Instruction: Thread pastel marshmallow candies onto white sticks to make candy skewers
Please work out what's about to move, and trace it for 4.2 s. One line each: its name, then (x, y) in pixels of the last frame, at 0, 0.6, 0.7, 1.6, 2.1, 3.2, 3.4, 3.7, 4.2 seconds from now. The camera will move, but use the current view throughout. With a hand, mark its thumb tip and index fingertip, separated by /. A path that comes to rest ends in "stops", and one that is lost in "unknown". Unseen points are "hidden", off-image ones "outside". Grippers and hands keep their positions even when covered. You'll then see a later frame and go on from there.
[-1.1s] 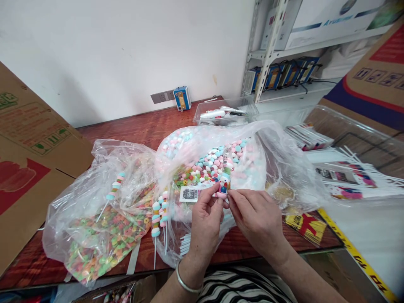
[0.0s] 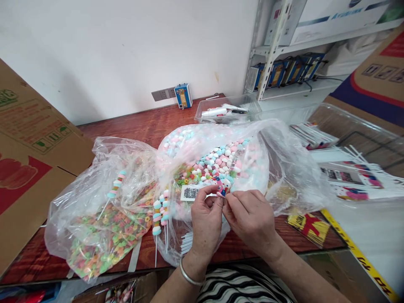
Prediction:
marshmallow skewer in clear printed wrapper: (225, 184) (211, 179) (211, 180) (208, 187) (208, 189) (217, 181) (217, 182) (219, 185) (221, 185)
left hand: (226, 196)/(219, 187) (219, 195)/(211, 181) (208, 192)/(203, 173) (205, 183)/(204, 170) (201, 180)/(199, 174) (215, 196)/(218, 194) (216, 197)/(221, 195) (223, 204)/(228, 203) (218, 201)/(221, 199)
right hand: (225, 199)/(224, 202) (225, 207)/(220, 211) (226, 209)/(220, 207) (228, 215)/(221, 208) (227, 213)/(228, 196) (233, 205)/(226, 201) (232, 206)/(224, 203) (233, 205)/(226, 205) (236, 213)/(234, 200)

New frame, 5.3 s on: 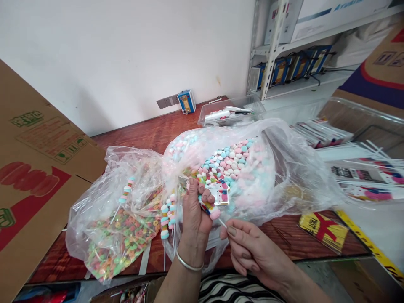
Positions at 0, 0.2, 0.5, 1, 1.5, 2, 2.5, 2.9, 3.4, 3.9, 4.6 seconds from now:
marshmallow skewer in clear printed wrapper: (206, 203) (210, 202) (216, 202) (214, 202) (215, 202) (213, 202) (212, 201) (216, 200) (216, 202) (218, 231) (218, 234)
left hand: (197, 176)/(198, 185) (204, 176)/(205, 186) (211, 181)/(214, 185) (209, 179)/(213, 179) (213, 181)/(218, 179) (205, 182)/(218, 184) (197, 170)/(201, 167) (216, 178)/(217, 179) (213, 183)/(221, 186) (217, 205)/(222, 211) (216, 208)/(222, 215)
right hand: (227, 224)/(222, 238) (230, 227)/(224, 225) (229, 223)/(228, 237) (231, 227)/(227, 230) (231, 228)/(227, 231) (232, 224)/(229, 231) (235, 226)/(231, 233) (231, 223)/(230, 233) (228, 223)/(230, 238) (233, 240)/(225, 235) (228, 245)/(225, 248)

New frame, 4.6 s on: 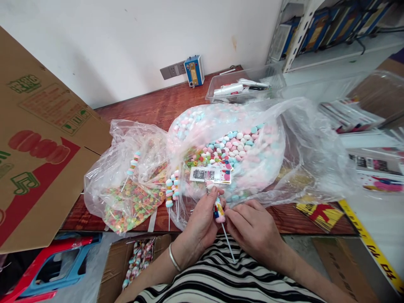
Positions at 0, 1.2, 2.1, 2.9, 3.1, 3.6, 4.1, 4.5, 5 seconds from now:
marshmallow skewer in clear printed wrapper: (218, 208) (217, 203) (208, 180) (209, 184) (208, 184) (210, 179) (213, 177) stops
left hand: (218, 186)/(223, 192) (222, 213)/(204, 184) (210, 176)/(211, 168) (208, 183)/(213, 181) (208, 183)/(211, 183) (212, 187)/(208, 178) stops
right hand: (227, 217)/(224, 219) (227, 218)/(226, 223) (222, 192)/(221, 198) (219, 187)/(215, 190) (217, 187)/(216, 192) (216, 187)/(215, 192) (219, 188)/(217, 191) (214, 194)/(212, 199) (217, 187)/(216, 189)

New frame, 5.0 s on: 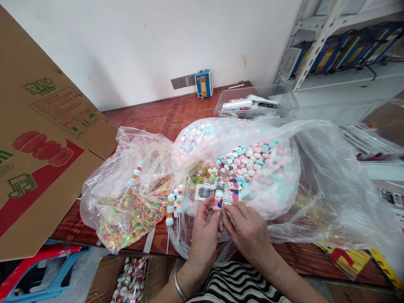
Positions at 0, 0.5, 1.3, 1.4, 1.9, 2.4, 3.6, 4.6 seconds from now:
marshmallow skewer in clear printed wrapper: (219, 197) (221, 196) (222, 198) (222, 197) (210, 199) (219, 204) (222, 211) (228, 227)
left hand: (222, 209)/(215, 198) (222, 212)/(217, 199) (222, 211)/(216, 198) (224, 213)/(217, 197) (215, 186)/(212, 181) (222, 193)/(225, 189) (224, 182)/(225, 184) (227, 253)/(225, 243)
right hand: (225, 211)/(223, 213) (225, 211)/(223, 210) (224, 212)/(222, 216) (226, 211)/(223, 214) (230, 221)/(227, 221) (232, 224)/(229, 235) (238, 229)/(233, 221) (242, 245)/(242, 254)

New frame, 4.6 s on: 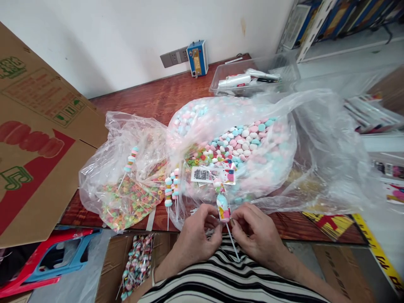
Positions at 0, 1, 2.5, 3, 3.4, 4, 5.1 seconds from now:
marshmallow skewer in clear printed wrapper: (222, 204) (223, 203) (206, 181) (216, 170) (218, 173) (208, 173) (210, 176)
left hand: (221, 226)/(219, 218) (217, 225)/(222, 222) (222, 198)/(225, 191) (227, 189)/(233, 188) (221, 186)/(226, 188) (221, 188)/(219, 187) (223, 192)/(226, 187)
right hand: (235, 218)/(234, 226) (234, 217)/(234, 225) (229, 209)/(225, 209) (227, 201)/(221, 205) (225, 201)/(225, 213) (227, 197)/(227, 190) (223, 192)/(221, 193)

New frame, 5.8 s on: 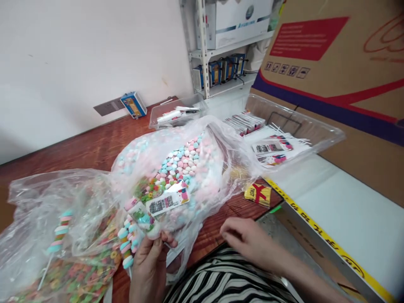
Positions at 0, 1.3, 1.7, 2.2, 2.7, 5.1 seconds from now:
marshmallow skewer in clear printed wrapper: (145, 221) (196, 206) (190, 205) (181, 200) (185, 203) (158, 233)
left hand: (163, 236)/(163, 237) (184, 222)/(189, 218) (179, 221)/(184, 215) (181, 215)/(183, 215) (179, 220)/(185, 214) (129, 276)/(166, 236)
right hand: (226, 231)/(222, 237) (196, 212)/(195, 220) (189, 225)/(189, 230) (183, 216)/(188, 218) (182, 217)/(188, 215) (166, 235)/(175, 234)

